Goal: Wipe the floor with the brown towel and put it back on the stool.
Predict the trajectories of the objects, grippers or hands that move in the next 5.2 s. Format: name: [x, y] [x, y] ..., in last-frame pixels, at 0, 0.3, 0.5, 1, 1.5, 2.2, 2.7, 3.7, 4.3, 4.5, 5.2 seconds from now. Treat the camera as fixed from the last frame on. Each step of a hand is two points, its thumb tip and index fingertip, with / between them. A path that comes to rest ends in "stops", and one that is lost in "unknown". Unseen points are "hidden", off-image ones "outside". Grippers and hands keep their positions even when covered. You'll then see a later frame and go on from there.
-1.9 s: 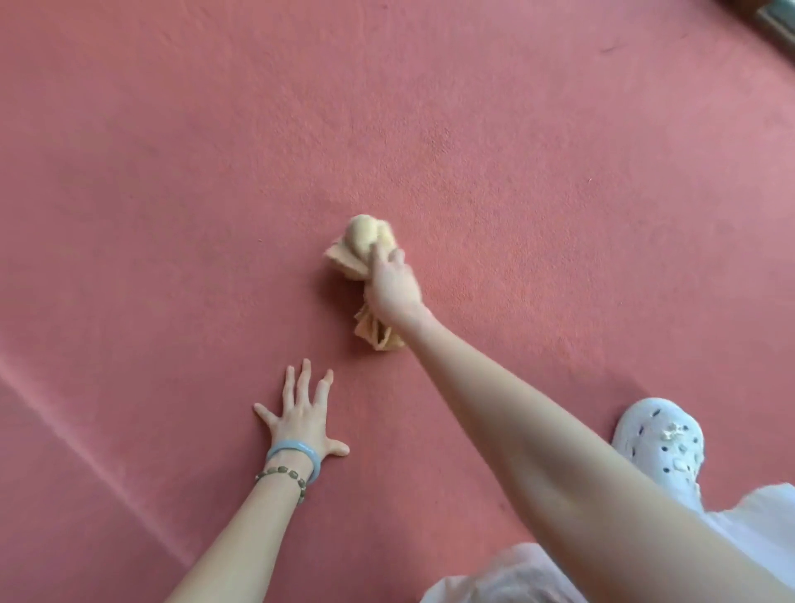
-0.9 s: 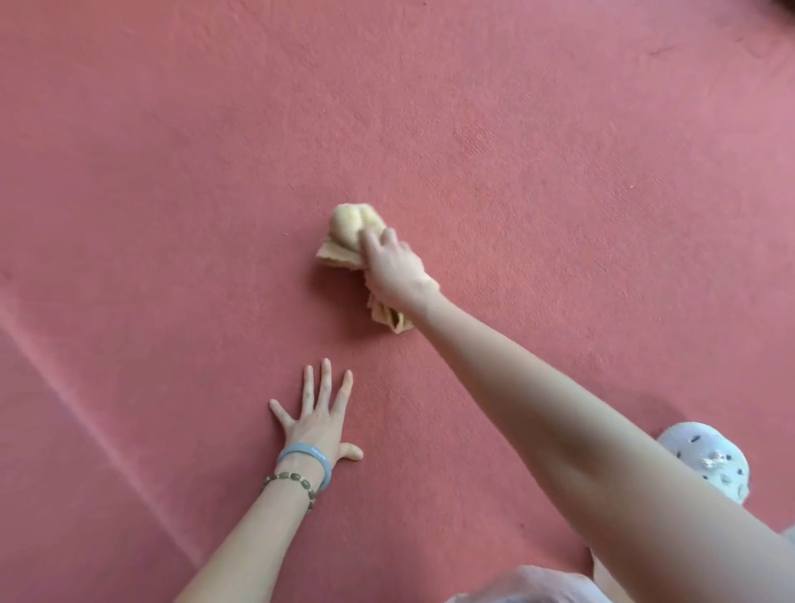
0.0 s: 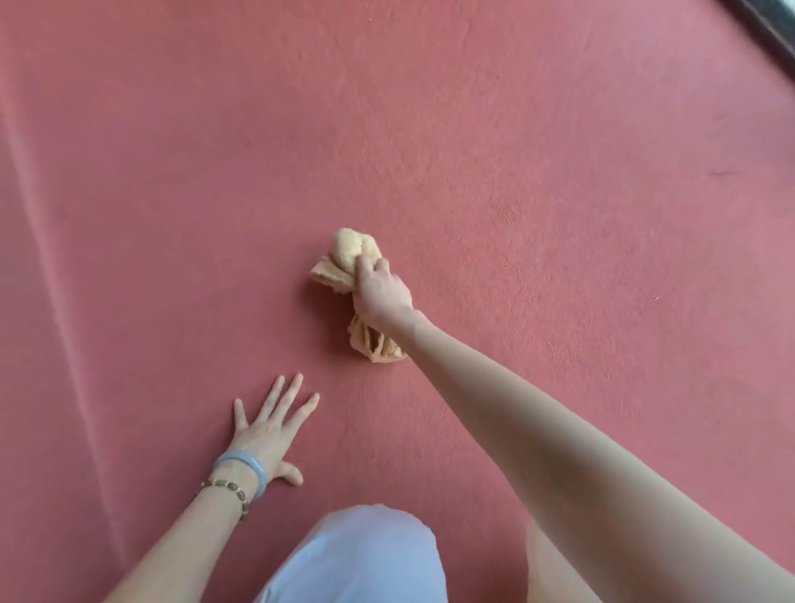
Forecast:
brown towel: [364, 295] [373, 248] [414, 211] [440, 123] [526, 190] [386, 202] [363, 156] [298, 128] [384, 91] [355, 79] [338, 42]
left hand: [300, 480]/[313, 392] [308, 450]/[310, 371] [304, 385]/[269, 297] [280, 300]/[247, 207] [270, 268]/[246, 230] [254, 221]/[242, 189] [257, 221]/[242, 191] [251, 220]/[210, 165] [227, 195]/[194, 158] [231, 199]/[192, 156] [228, 160]/[201, 149]
right hand: [364, 284]/[365, 264] [353, 248]/[361, 218] [394, 212]/[399, 177] [417, 107]/[438, 88] [521, 175]/[538, 167] [390, 188]/[396, 177] [364, 138]/[369, 122] [297, 111]/[300, 99] [388, 71]/[399, 72] [353, 60]/[362, 51] [336, 27]/[344, 19]

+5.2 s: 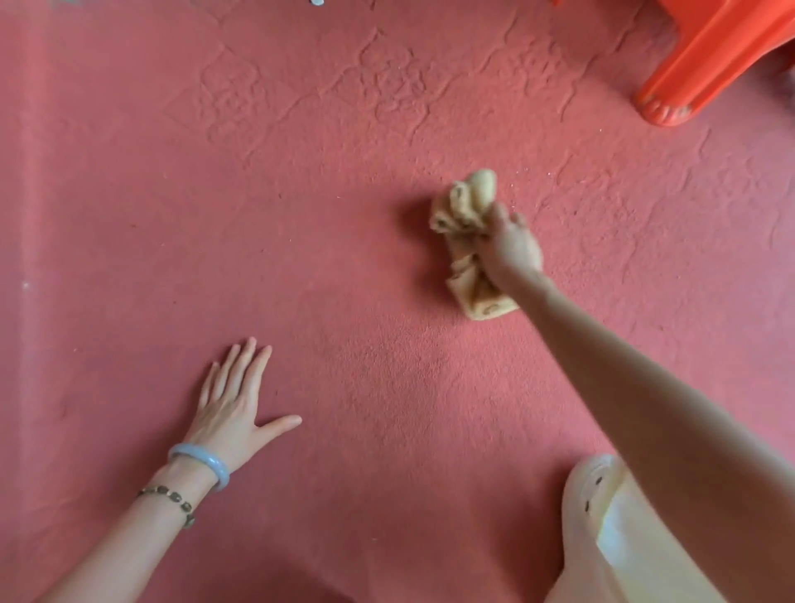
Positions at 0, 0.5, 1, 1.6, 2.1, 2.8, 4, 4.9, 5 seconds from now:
brown towel: [473, 245] [401, 237] [430, 237] [309, 285] [522, 286] [373, 332] hidden hidden hidden
left hand: [302, 414]/[265, 347] [311, 388]/[265, 323] [310, 391]/[259, 323] [318, 401]/[259, 324] [317, 401]/[252, 324] [318, 406]/[259, 325] unknown
right hand: [478, 235]/[487, 217] [400, 249]/[402, 207] [435, 228]/[440, 205] [315, 290]/[306, 247] [531, 277]/[541, 266] [375, 323]/[387, 299] unknown

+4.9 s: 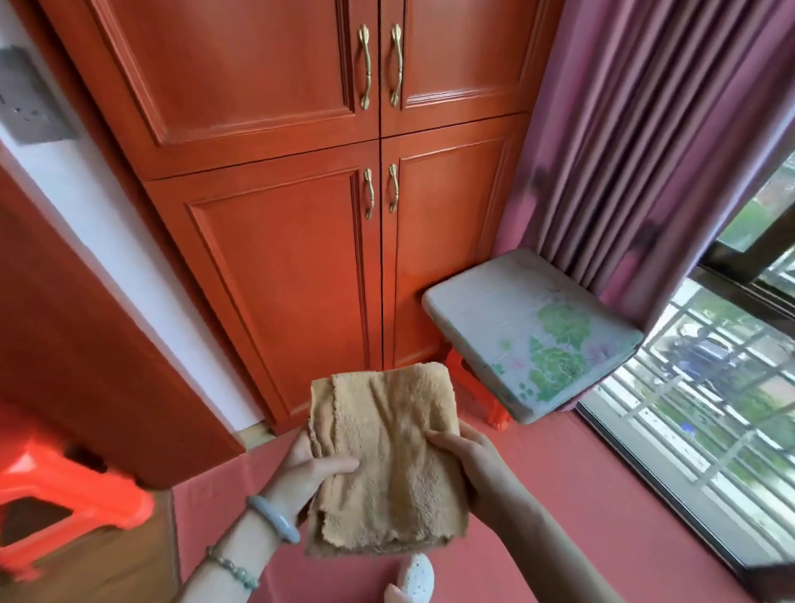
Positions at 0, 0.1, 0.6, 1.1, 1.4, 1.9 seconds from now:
brown towel: [388, 459] [399, 419] [454, 313] [491, 264] [517, 263] [525, 296]
left hand: [364, 465]/[349, 427] [369, 424]/[359, 393] [431, 304]/[429, 288] [480, 244]/[481, 238] [502, 248]/[511, 241] [506, 287]/[515, 280]
right hand: [425, 439]/[418, 430] [437, 408]/[433, 397] [488, 311]/[484, 309] [515, 273]/[518, 271] [539, 275]/[544, 270] [544, 307]/[548, 304]

